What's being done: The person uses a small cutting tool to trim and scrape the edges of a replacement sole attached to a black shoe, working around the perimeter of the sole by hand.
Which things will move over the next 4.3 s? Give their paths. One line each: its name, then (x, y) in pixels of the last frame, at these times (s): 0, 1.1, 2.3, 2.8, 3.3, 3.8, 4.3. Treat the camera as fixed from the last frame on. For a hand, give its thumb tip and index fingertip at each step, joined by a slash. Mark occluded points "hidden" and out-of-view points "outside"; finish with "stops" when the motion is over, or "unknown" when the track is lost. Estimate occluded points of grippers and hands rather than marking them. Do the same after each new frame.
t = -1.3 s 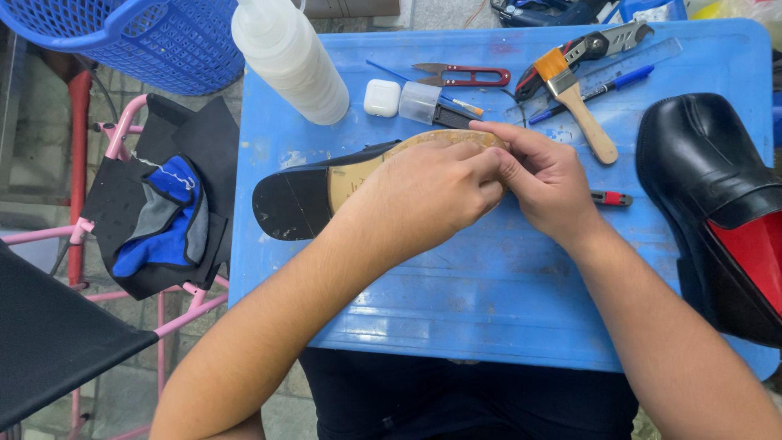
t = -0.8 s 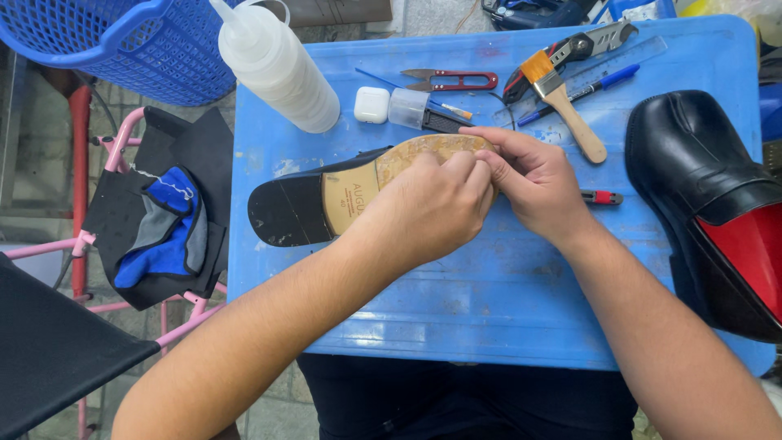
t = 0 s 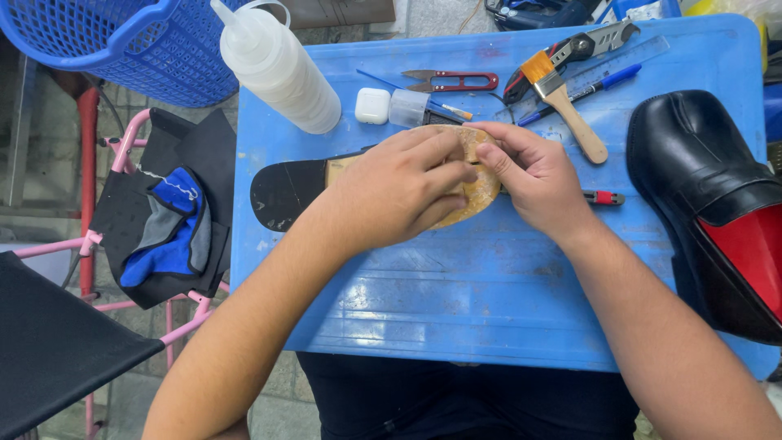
left hand: (460, 205)/(470, 169) (479, 187)/(469, 165) (465, 178)/(459, 168) (480, 202)/(472, 189) (480, 178)/(464, 171) (469, 153)/(452, 148) (469, 162)/(458, 155)
right hand: (484, 151)/(468, 130) (504, 165)/(500, 152) (482, 193)/(486, 193) (485, 191)/(490, 193) (492, 186)/(486, 177) (493, 190)/(479, 184) (501, 196)/(499, 192)

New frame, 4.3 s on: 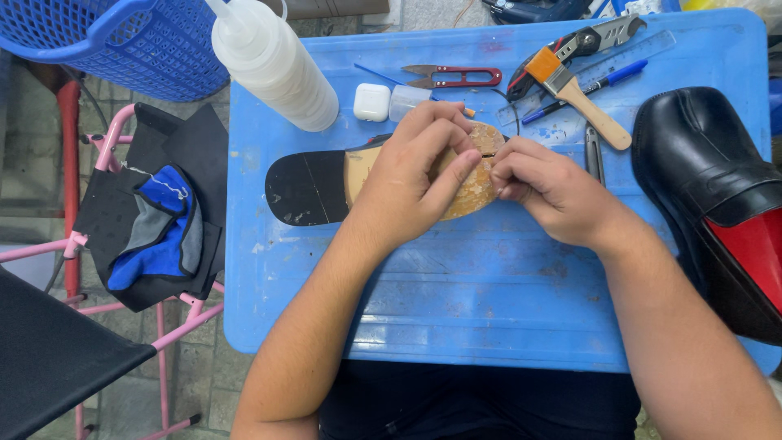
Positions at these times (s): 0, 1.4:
left hand: (474, 160)/(462, 153) (419, 224)/(414, 134)
right hand: (504, 194)/(502, 190) (551, 181)/(564, 150)

